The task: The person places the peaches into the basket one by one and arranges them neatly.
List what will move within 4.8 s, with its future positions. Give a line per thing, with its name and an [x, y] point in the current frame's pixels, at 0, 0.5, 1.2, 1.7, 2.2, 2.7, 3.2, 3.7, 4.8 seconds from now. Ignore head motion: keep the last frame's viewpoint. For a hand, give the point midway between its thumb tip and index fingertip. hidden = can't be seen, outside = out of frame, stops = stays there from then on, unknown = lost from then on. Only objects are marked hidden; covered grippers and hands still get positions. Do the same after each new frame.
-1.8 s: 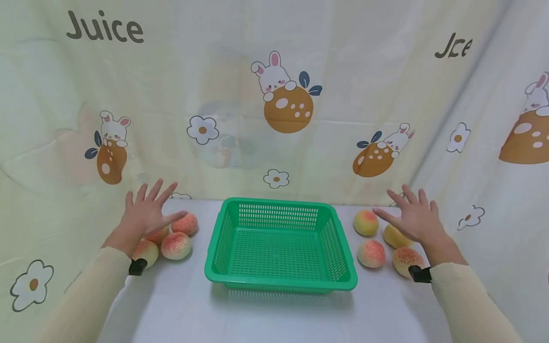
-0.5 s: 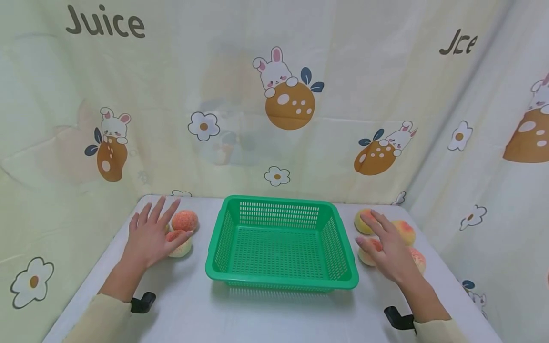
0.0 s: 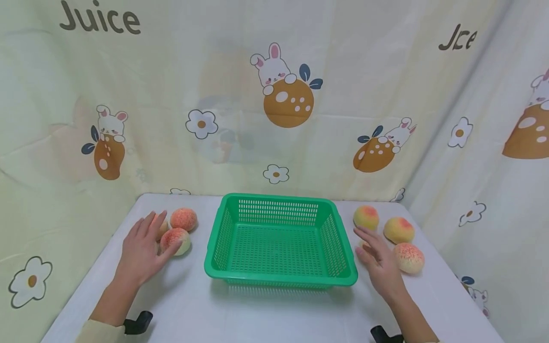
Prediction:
left hand: [187, 225] [176, 231] [163, 235] [160, 237] [157, 238] [154, 239] [154, 242] stops
right hand: [361, 235] [356, 244] [356, 247] [356, 252] stops

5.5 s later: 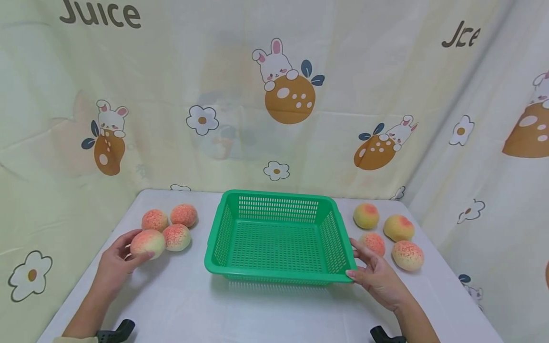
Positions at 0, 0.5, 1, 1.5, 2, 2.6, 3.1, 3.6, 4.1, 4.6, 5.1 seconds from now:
pink and pale yellow peach: [148, 244] [158, 238] [169, 230] [181, 218] [195, 207] [216, 199] [234, 198] [249, 194] [267, 197] [281, 200] [291, 206]
left hand: [163, 237] [172, 231] [182, 221] [193, 210] [208, 201] [227, 193] [245, 192] [260, 189] [277, 193] [292, 196] [300, 202]

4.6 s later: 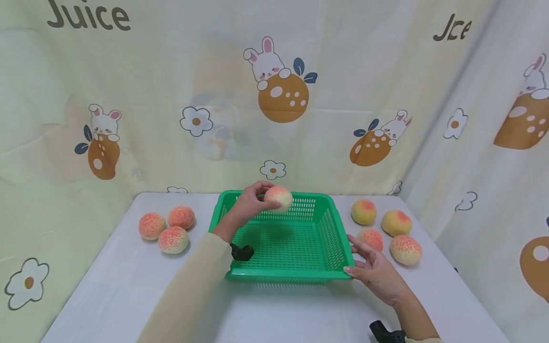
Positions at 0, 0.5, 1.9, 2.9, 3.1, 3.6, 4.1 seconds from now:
pink and pale yellow peach: [278, 199] [288, 205] [303, 218] [308, 223] stops
left hand: [288, 195] [297, 200] [311, 214] stops

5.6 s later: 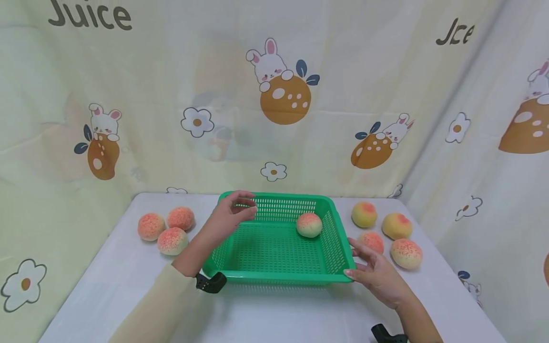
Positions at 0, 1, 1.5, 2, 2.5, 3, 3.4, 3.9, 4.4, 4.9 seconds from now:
red-speckled pale peach: [172, 241] [172, 241] [172, 241] [173, 241] [173, 241] [173, 242] [174, 240] [175, 239] [178, 233] [185, 225]
left hand: [265, 201] [194, 227] [180, 232] [182, 234] [184, 236] [184, 236] [186, 233] [189, 231] [191, 226] [200, 218]

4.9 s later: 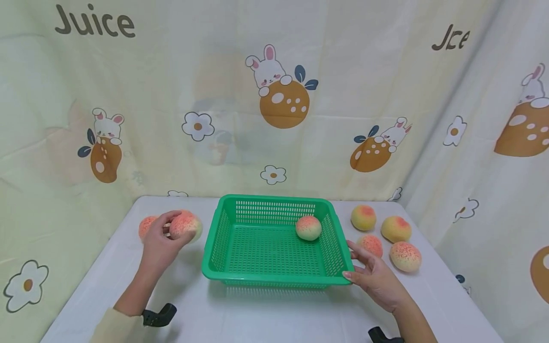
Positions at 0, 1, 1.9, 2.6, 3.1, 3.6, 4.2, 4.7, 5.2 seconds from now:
red-speckled pale peach: [185, 227] [209, 210] [238, 202] [257, 207] [265, 212] [268, 217] [272, 223] stops
left hand: [200, 220] [221, 202] [249, 194] [267, 200] [274, 205] [277, 210] [281, 217] stops

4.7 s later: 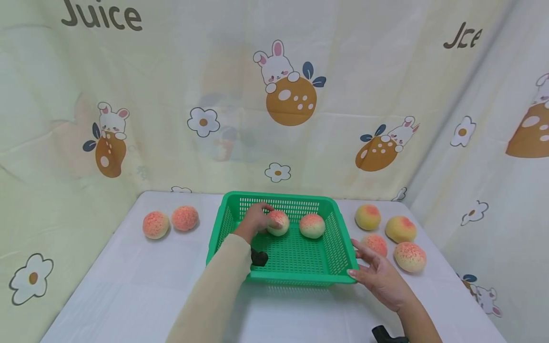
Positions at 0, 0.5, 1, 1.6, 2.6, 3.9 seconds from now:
left hand: [286, 217] [286, 218] [284, 218] [285, 218] [265, 205] [176, 208]

